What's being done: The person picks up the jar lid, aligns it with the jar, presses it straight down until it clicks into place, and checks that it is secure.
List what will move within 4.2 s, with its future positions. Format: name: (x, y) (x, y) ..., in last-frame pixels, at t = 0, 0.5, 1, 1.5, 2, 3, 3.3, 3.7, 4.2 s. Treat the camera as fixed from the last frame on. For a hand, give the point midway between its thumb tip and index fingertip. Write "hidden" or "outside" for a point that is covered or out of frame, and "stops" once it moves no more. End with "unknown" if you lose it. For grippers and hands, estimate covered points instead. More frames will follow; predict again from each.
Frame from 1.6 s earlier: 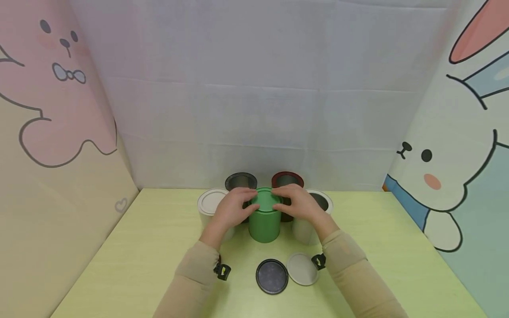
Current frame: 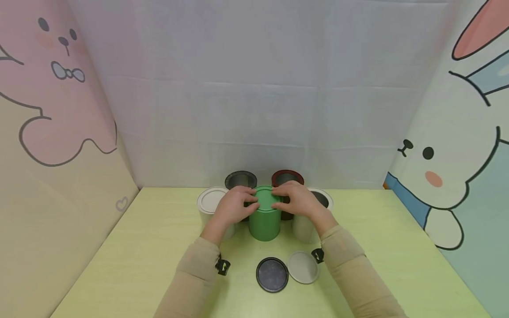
left hand: (257, 203) (258, 202) (257, 203) (255, 204) (256, 211) (256, 211) (256, 211) (257, 211) (261, 215)
right hand: (271, 200) (271, 200) (272, 201) (274, 203) (277, 209) (277, 208) (277, 208) (277, 209) (286, 215)

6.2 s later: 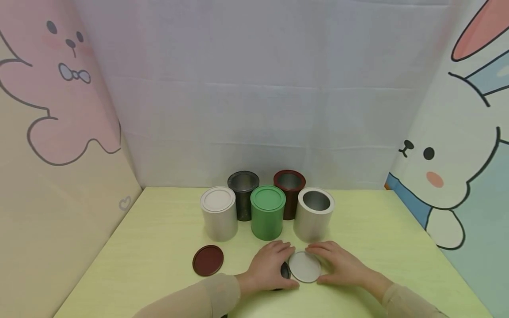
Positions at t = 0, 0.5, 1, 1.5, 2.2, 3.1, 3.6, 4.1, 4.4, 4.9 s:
white jar lid: (305, 267) (305, 267) (304, 267) (303, 267) (305, 259) (312, 238) (313, 227) (314, 215) (315, 206) (317, 199)
left hand: (295, 266) (296, 268) (294, 269) (295, 267) (295, 256) (302, 238) (304, 226) (305, 215) (307, 207) (310, 199)
right hand: (310, 265) (309, 266) (309, 268) (308, 267) (311, 260) (320, 241) (322, 229) (324, 217) (326, 208) (327, 201)

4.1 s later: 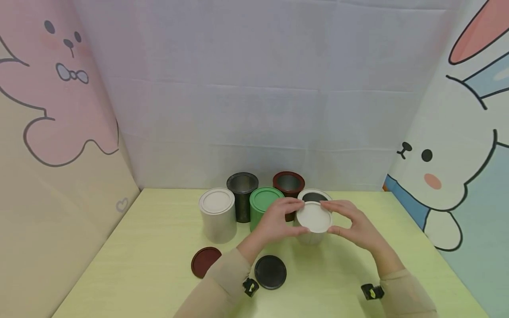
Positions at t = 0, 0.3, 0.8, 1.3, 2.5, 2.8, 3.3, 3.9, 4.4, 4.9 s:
white jar lid: (314, 216) (315, 207) (317, 201) stops
left hand: (305, 216) (306, 208) (309, 201) (309, 199) (309, 201) (307, 209) (310, 206) (309, 208) (309, 206) (310, 210)
right hand: (324, 219) (326, 209) (326, 203) (326, 201) (326, 202) (326, 203) stops

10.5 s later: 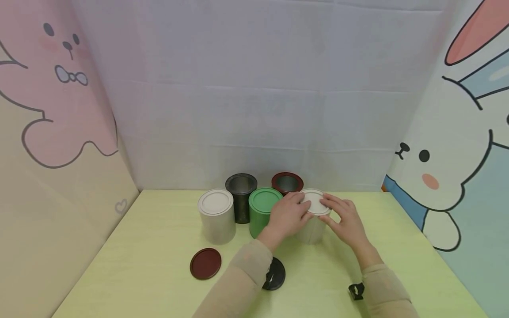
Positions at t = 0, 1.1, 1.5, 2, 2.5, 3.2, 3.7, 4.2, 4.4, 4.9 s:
black jar lid: (274, 275) (274, 275) (274, 275) (274, 275) (274, 275) (274, 275) (274, 275) (270, 273) (269, 272) (270, 264)
left hand: (310, 208) (288, 219) (271, 238) (260, 259) (260, 273) (262, 274) (262, 275) (262, 275) (262, 275) (261, 265)
right hand: (320, 209) (320, 225) (303, 243) (287, 258) (278, 270) (275, 275) (274, 274) (274, 275) (274, 274) (276, 266)

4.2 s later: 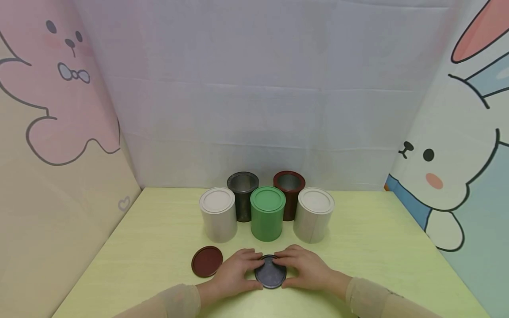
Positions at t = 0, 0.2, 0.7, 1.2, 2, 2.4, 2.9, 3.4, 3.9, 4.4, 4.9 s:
black jar lid: (270, 272) (270, 272) (270, 263) (269, 253) (267, 230) (262, 217) (252, 199) (244, 184) stops
left hand: (263, 274) (263, 273) (262, 263) (260, 254) (257, 232) (251, 219) (241, 201) (235, 186) (233, 180) stops
right hand: (275, 274) (275, 272) (277, 265) (277, 253) (276, 230) (270, 219) (260, 200) (253, 185) (250, 180) stops

